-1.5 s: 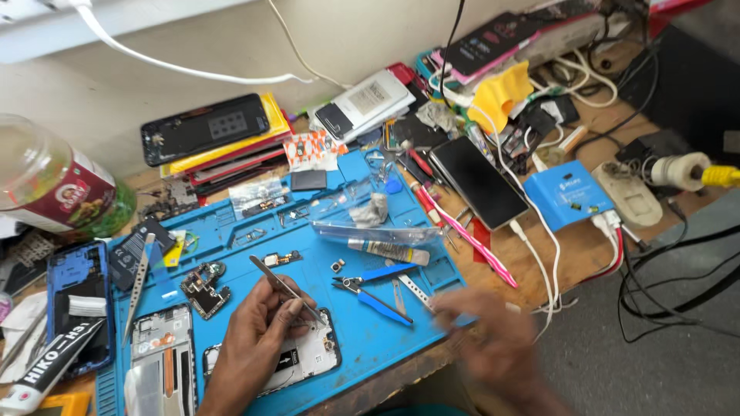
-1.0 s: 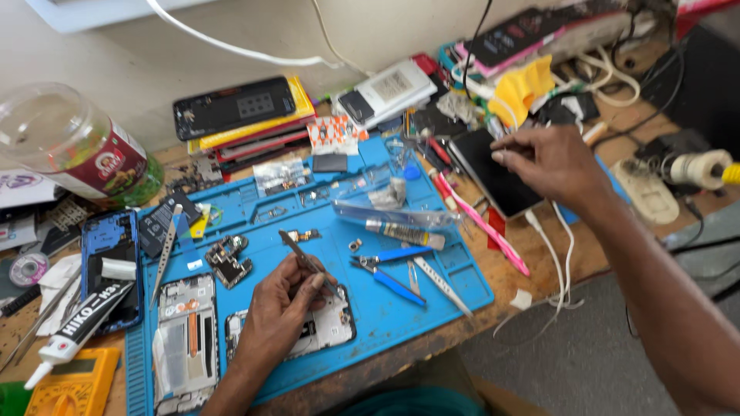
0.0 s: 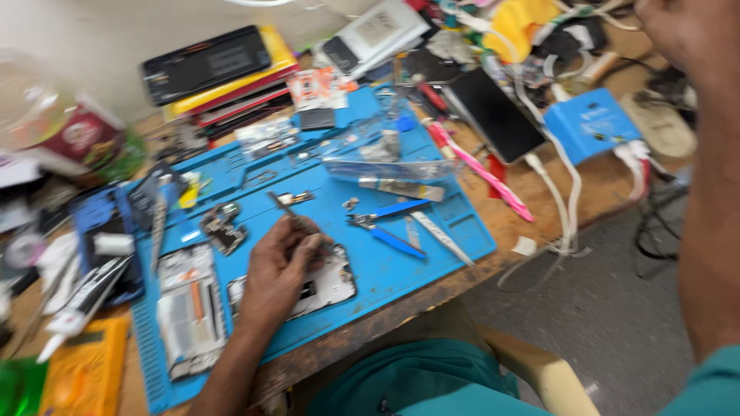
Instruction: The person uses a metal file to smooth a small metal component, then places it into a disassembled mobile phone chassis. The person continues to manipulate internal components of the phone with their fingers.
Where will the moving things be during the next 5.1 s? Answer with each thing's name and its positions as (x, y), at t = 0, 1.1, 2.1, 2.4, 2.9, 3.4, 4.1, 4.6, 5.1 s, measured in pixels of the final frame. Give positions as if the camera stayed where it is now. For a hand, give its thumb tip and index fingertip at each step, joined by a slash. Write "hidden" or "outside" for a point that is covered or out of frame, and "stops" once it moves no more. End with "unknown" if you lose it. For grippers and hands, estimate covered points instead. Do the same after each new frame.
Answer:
long rusty flat metal file: hidden hidden outside (212, 250) (470, 232) (469, 260) (370, 145) (396, 170) (382, 140)
perforated steel tweezers: (295, 220) hidden hidden (296, 208) (308, 211) (314, 210) (329, 201) stops
left hand: (318, 237)/(322, 230) (344, 204)/(346, 192) (284, 226)/(288, 213) (313, 233)/(315, 226) (323, 230)/(324, 226) (327, 229)/(327, 227) (335, 229)/(339, 222) (332, 225)/(335, 228) (333, 225)/(336, 228)
right hand: (655, 7)/outside (96, 249)/(70, 255) outside (167, 256)/(129, 237) (468, 229)/(449, 202) (514, 262)/(492, 231) (439, 176)/(405, 144) (450, 181)/(426, 165) (445, 161)/(418, 148)

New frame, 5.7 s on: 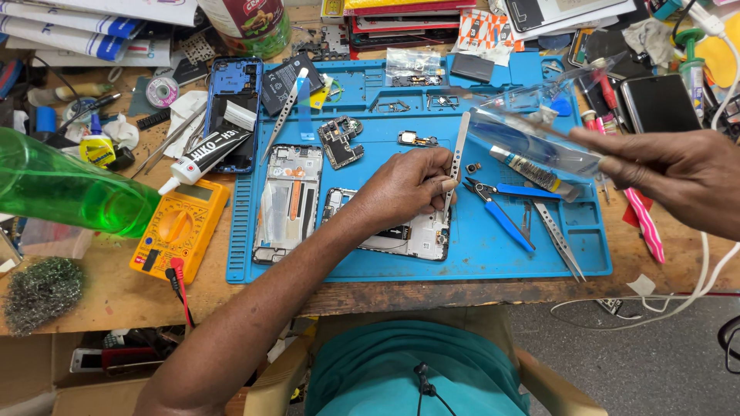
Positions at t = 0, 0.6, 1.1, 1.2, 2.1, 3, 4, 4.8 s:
long rusty flat metal file: (538, 124) (543, 116) (551, 106) (551, 107) (513, 115) (509, 125) (471, 155) (528, 110)
perforated steel tweezers: (457, 158) (446, 154) (446, 155) (445, 156) (438, 167) (443, 165) (437, 170) (444, 174)
left hand: (455, 182)/(451, 188) (449, 177)/(447, 182) (450, 180)/(448, 182) (448, 180)/(446, 183) (449, 199)/(446, 199) (450, 185)/(442, 188) (443, 188)/(435, 192) (450, 197)/(442, 201)
right hand: (607, 170)/(584, 143) (619, 170)/(598, 142) (627, 171)/(610, 139) (627, 170)/(604, 135) (589, 167)/(568, 139) (580, 150)/(554, 130) (508, 241)/(504, 221) (572, 201)/(567, 169)

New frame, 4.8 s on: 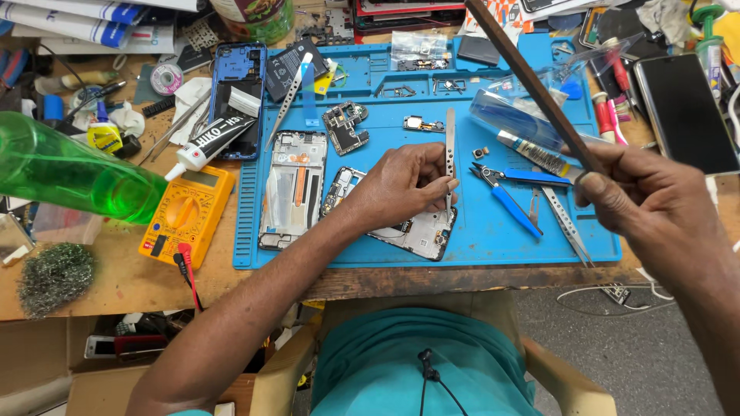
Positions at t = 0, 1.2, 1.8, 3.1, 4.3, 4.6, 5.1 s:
long rusty flat metal file: (538, 90) (520, 123) (517, 133) (525, 147) (525, 150) (534, 136) (550, 132)
perforated steel tweezers: (450, 159) (453, 162) (457, 160) (460, 165) (464, 168) (457, 168) (455, 165)
left hand: (457, 183)/(448, 187) (454, 190)/(443, 196) (457, 193)/(447, 199) (453, 197)/(449, 199) (455, 203)/(453, 197) (451, 198)/(447, 193) (448, 197)/(445, 193)
right hand: (583, 184)/(579, 151) (597, 167)/(573, 144) (601, 176)/(582, 151) (598, 197)/(580, 168) (583, 202)/(562, 172) (594, 200)/(575, 165) (609, 205)/(595, 170)

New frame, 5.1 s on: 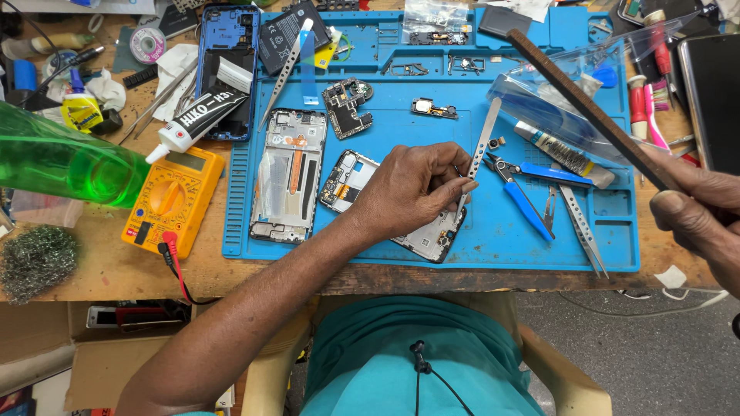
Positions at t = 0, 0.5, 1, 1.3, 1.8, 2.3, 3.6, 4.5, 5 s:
long rusty flat metal file: (592, 111) (596, 76) (615, 79) (616, 86) (605, 88) (597, 92) (576, 88) (594, 104) (547, 128)
left hand: (469, 185)/(465, 179) (467, 185)/(465, 182) (470, 193)/(466, 185) (469, 200)/(465, 187) (468, 195)/(463, 185) (467, 193)/(462, 184) (468, 188)/(462, 181) (468, 191)/(461, 185) (470, 194)/(464, 185)
right hand: (653, 201)/(640, 158) (661, 166)/(642, 123) (668, 176)/(649, 131) (669, 181)/(655, 138) (662, 182)/(647, 139) (658, 182)/(647, 142) (639, 170)/(622, 136) (621, 192)/(600, 161) (615, 197)/(593, 161)

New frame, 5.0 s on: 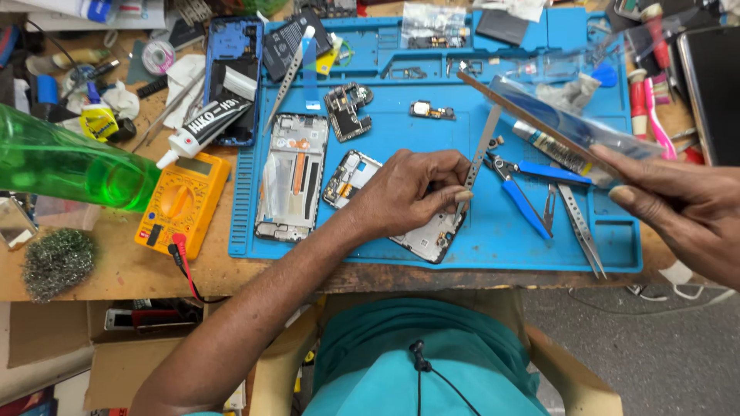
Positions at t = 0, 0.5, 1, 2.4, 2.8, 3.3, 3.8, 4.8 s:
long rusty flat metal file: (546, 129) (566, 123) (576, 129) (580, 134) (553, 147) (585, 131) (574, 139) (586, 104)
right hand: (618, 195)/(594, 160) (628, 183)/(604, 150) (636, 189)/(614, 153) (632, 197)/(616, 161) (610, 215)/(606, 178) (643, 213)/(631, 173) (632, 225)/(621, 181) (631, 181)/(610, 140)

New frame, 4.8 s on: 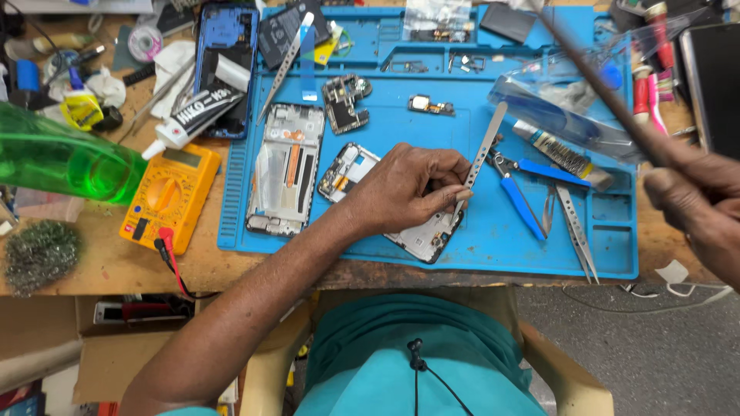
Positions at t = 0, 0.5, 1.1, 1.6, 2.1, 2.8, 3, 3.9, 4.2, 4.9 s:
long rusty flat metal file: (604, 92) (580, 130) (555, 131) (589, 120) (609, 91) (605, 39) outside (629, 136) (619, 140) (596, 125)
perforated steel tweezers: (482, 151) (483, 148) (484, 147) (503, 146) (500, 148) (499, 145) (500, 147) (486, 145) stops
clear plastic blister pack: (572, 105) (572, 105) (572, 105) (572, 105) (572, 105) (611, 67) (609, 75) (610, 106) stops
left hand: (467, 192)/(467, 182) (468, 192)/(465, 184) (466, 188)/(465, 178) (475, 189)/(483, 170) (472, 194)/(477, 176) (482, 186)/(482, 174) (483, 187)/(482, 172) (470, 185)/(473, 177) stops
right hand: (644, 176)/(625, 132) (629, 191)/(612, 158) (613, 203)/(596, 165) (650, 198)/(639, 151) (655, 186)/(654, 138) (654, 94)/(682, 50) (665, 85)/(735, 31) (668, 242)/(665, 191) (659, 245)/(657, 193) (633, 228)/(638, 172)

